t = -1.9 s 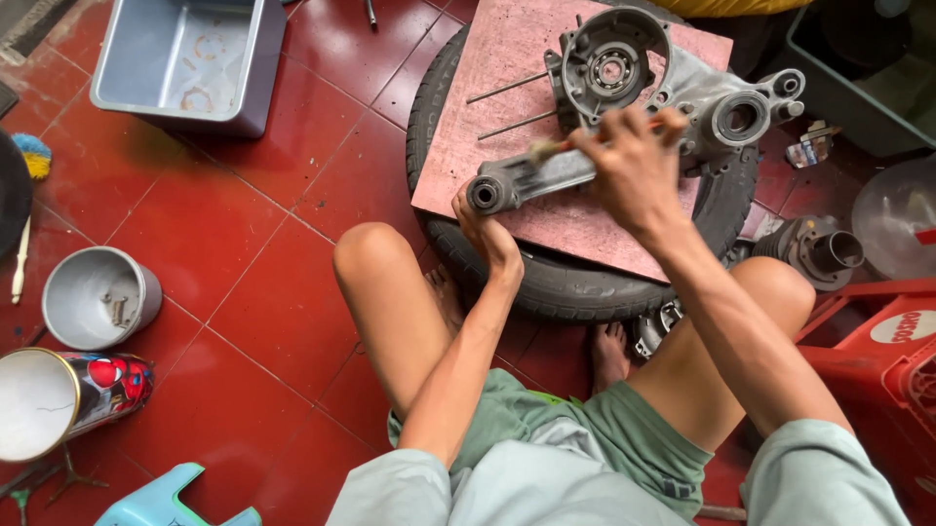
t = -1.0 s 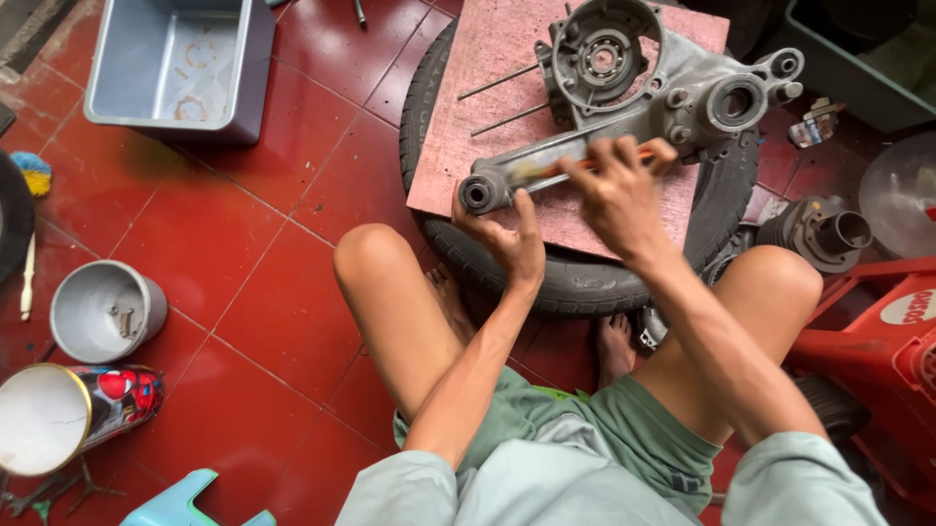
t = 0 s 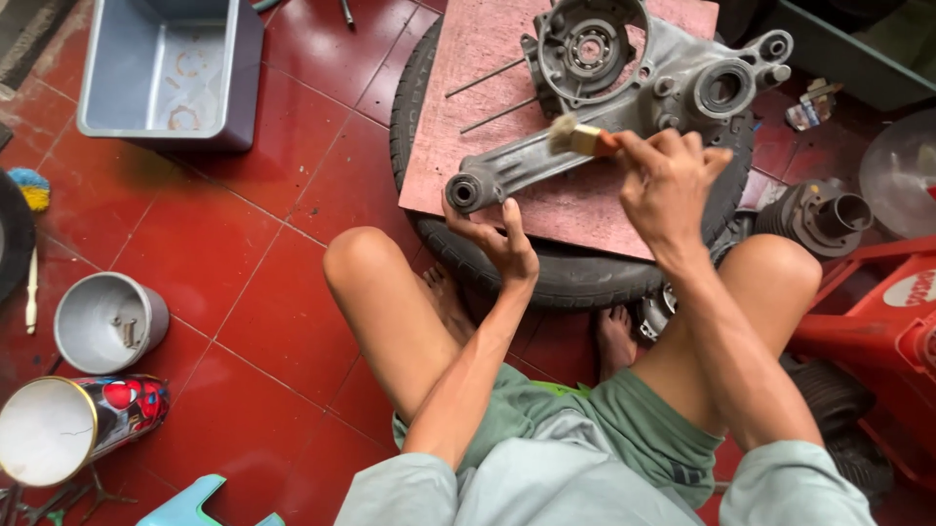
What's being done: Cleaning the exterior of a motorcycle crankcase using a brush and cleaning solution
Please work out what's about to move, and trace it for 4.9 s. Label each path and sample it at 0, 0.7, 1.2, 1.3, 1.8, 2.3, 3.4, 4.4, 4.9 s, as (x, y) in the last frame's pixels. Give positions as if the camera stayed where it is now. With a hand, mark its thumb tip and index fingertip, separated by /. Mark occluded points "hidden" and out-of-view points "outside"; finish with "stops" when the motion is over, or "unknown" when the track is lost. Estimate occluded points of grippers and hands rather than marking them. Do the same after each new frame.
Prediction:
orange-handled paintbrush: (614, 145) (579, 190) (579, 183) (612, 158) (534, 205) (589, 156) (603, 78) (639, 146) (637, 120)
left hand: (514, 200)/(449, 192) (526, 207)/(530, 197) (509, 200)/(523, 192) (510, 198)/(526, 188) (512, 195)/(524, 192) (529, 199)/(543, 196) (613, 91)/(606, 68) (632, 163)/(639, 156) (634, 151)/(640, 136)
right hand: (624, 155)/(611, 144) (599, 215)/(582, 191) (589, 211)/(587, 197) (612, 182)/(610, 169) (555, 208)/(553, 204) (582, 178)/(578, 164) (611, 206)/(600, 205) (636, 216)/(632, 200) (633, 215)/(631, 199)

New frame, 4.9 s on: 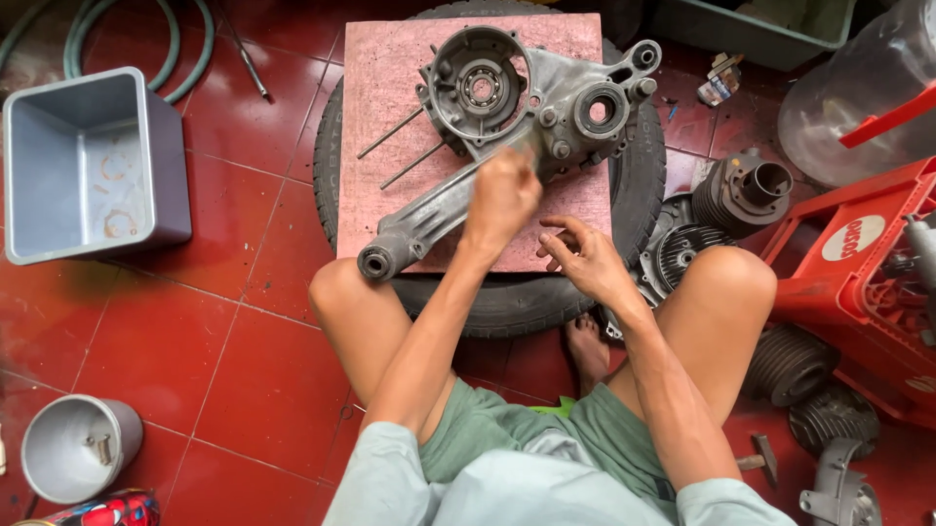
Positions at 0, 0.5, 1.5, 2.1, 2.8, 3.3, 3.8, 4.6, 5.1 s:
orange-handled paintbrush: (526, 152) (549, 101) hidden (560, 128) (540, 179) (561, 113) (583, 76) (559, 122) (573, 80)
left hand: (531, 182)/(534, 166) (549, 122)/(556, 85) (542, 142)/(556, 139) (539, 156)/(543, 149) (522, 160)/(531, 174) (544, 148)/(556, 127) (564, 108)/(581, 81) (551, 157)/(563, 136) (564, 133)/(577, 98)

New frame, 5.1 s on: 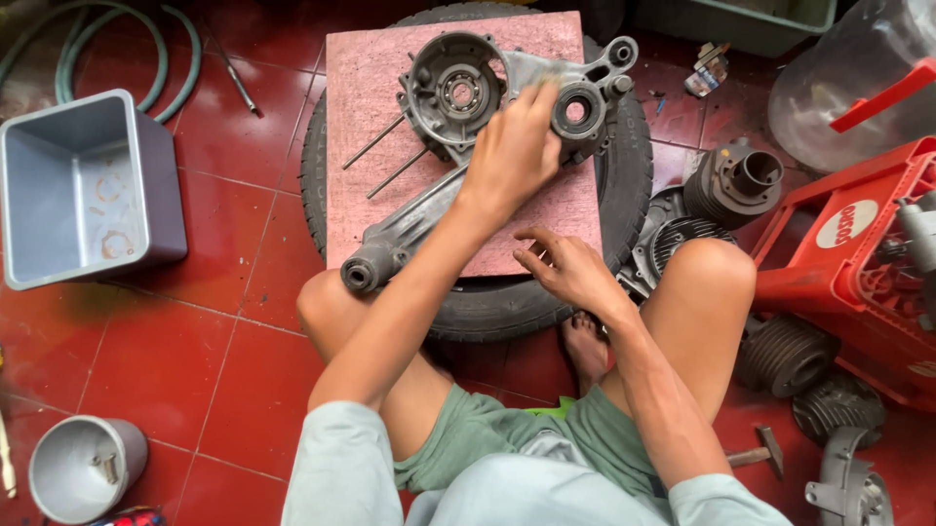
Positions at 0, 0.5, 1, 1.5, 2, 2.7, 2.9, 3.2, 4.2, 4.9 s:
orange-handled paintbrush: (547, 80) (552, 70) (508, 195) (562, 137) (590, 195) (599, 158) (541, 118) (573, 169) (552, 112) (654, 103)
left hand: (542, 134)/(553, 98) (526, 102)/(550, 72) (517, 190)/(515, 166) (501, 121)/(506, 123) (502, 134)/(510, 153) (522, 170)/(509, 157) (560, 217)/(567, 208) (535, 193)/(522, 166) (538, 174)/(529, 133) (551, 169)/(546, 134)
right hand: (523, 257)/(519, 240) (521, 259)/(518, 240) (544, 221)/(514, 238) (559, 176)/(568, 135) (628, 240)/(598, 181) (607, 199)/(596, 154) (558, 150)/(548, 108) (593, 208)/(577, 166) (566, 152)/(553, 105) (653, 144)/(658, 98)

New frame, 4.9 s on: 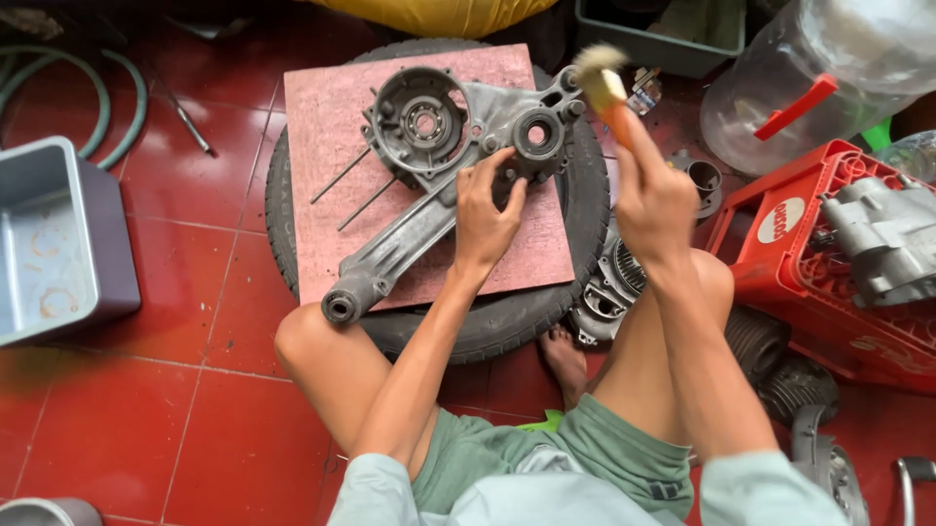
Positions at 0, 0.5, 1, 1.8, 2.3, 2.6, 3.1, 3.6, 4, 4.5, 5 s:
orange-handled paintbrush: (617, 117) (593, 144) (613, 106) (549, 235) (560, 234) (591, 197) (593, 76) (533, 32) (529, 58) (537, 15) (600, 16)
left hand: (522, 183)/(515, 150) (521, 177)/(522, 150) (532, 177)/(529, 156) (514, 155)/(514, 153) (533, 175)/(521, 149) (536, 174)/(537, 172) (524, 158)/(512, 141) (518, 145)/(487, 110) (518, 150)/(509, 133) (527, 170)/(500, 122) (530, 180)/(499, 122)
right hand: (619, 156)/(621, 112) (604, 182)/(595, 140) (619, 147)/(615, 106) (581, 242)/(578, 219) (577, 264)/(577, 244) (642, 198)/(628, 180) (577, 72)/(609, 78) (532, 13)/(545, 25) (520, 31)/(534, 36) outside (598, 16)/(606, 14)

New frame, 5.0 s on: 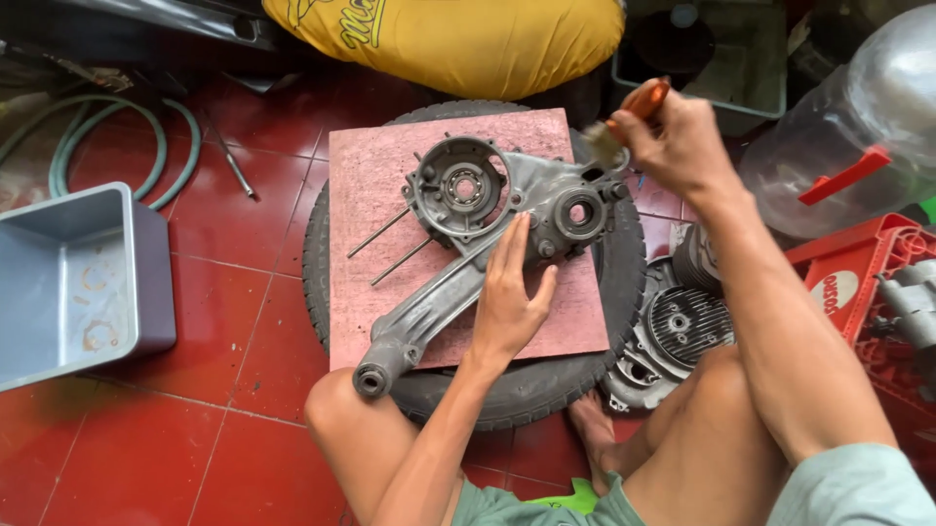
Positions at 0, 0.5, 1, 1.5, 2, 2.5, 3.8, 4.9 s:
orange-handled paintbrush: (626, 117) (628, 124) (630, 141) (666, 126) (711, 97) (665, 165) (664, 195) (661, 202)
left hand: (553, 270)/(524, 213) (552, 275)/(524, 217) (561, 280)/(558, 239) stops
right hand: (624, 117)/(632, 115) (620, 123)/(624, 121) (621, 132)/(625, 127) (669, 104)/(672, 113) (692, 99)/(700, 102) (649, 170)/(663, 173) (616, 190)/(623, 188) (600, 188)/(636, 198)

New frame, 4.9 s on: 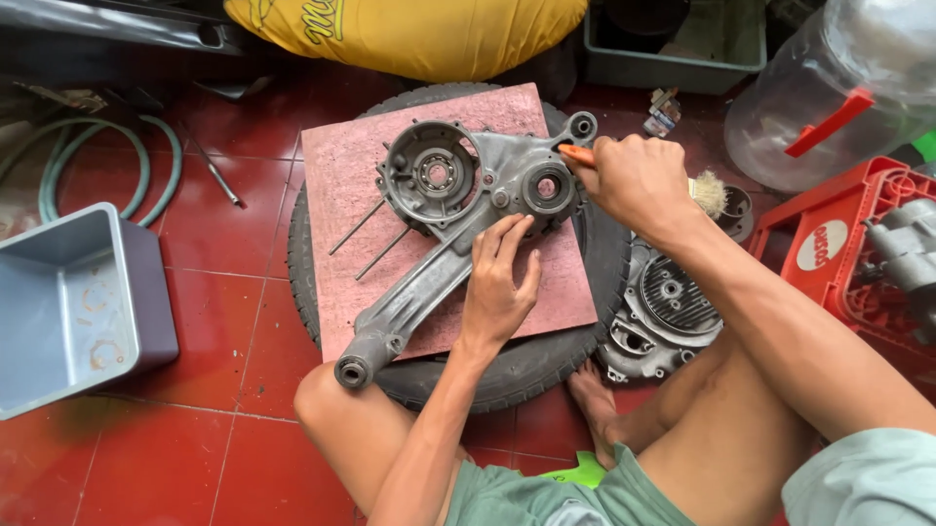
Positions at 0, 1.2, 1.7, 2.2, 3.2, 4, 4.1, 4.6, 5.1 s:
orange-handled paintbrush: (636, 172) (627, 164) (636, 162) (623, 160) (641, 168) (628, 164) (628, 164) (638, 162) (631, 115)
left hand: (535, 253)/(533, 218) (535, 256)/(532, 222) (535, 257)/(534, 222) (535, 257)/(534, 222) (533, 256)/(534, 221) (529, 244)/(528, 240) (522, 239)/(526, 236) (516, 239)/(516, 225) (518, 241)/(513, 239)
right hand: (574, 164)/(612, 171) (578, 158)/(605, 171) (601, 180)/(585, 140) (573, 162)/(603, 160) (598, 176)/(592, 153) (582, 167)/(608, 176) (584, 169)/(604, 169) (588, 170)/(594, 158) (610, 118)/(622, 128)

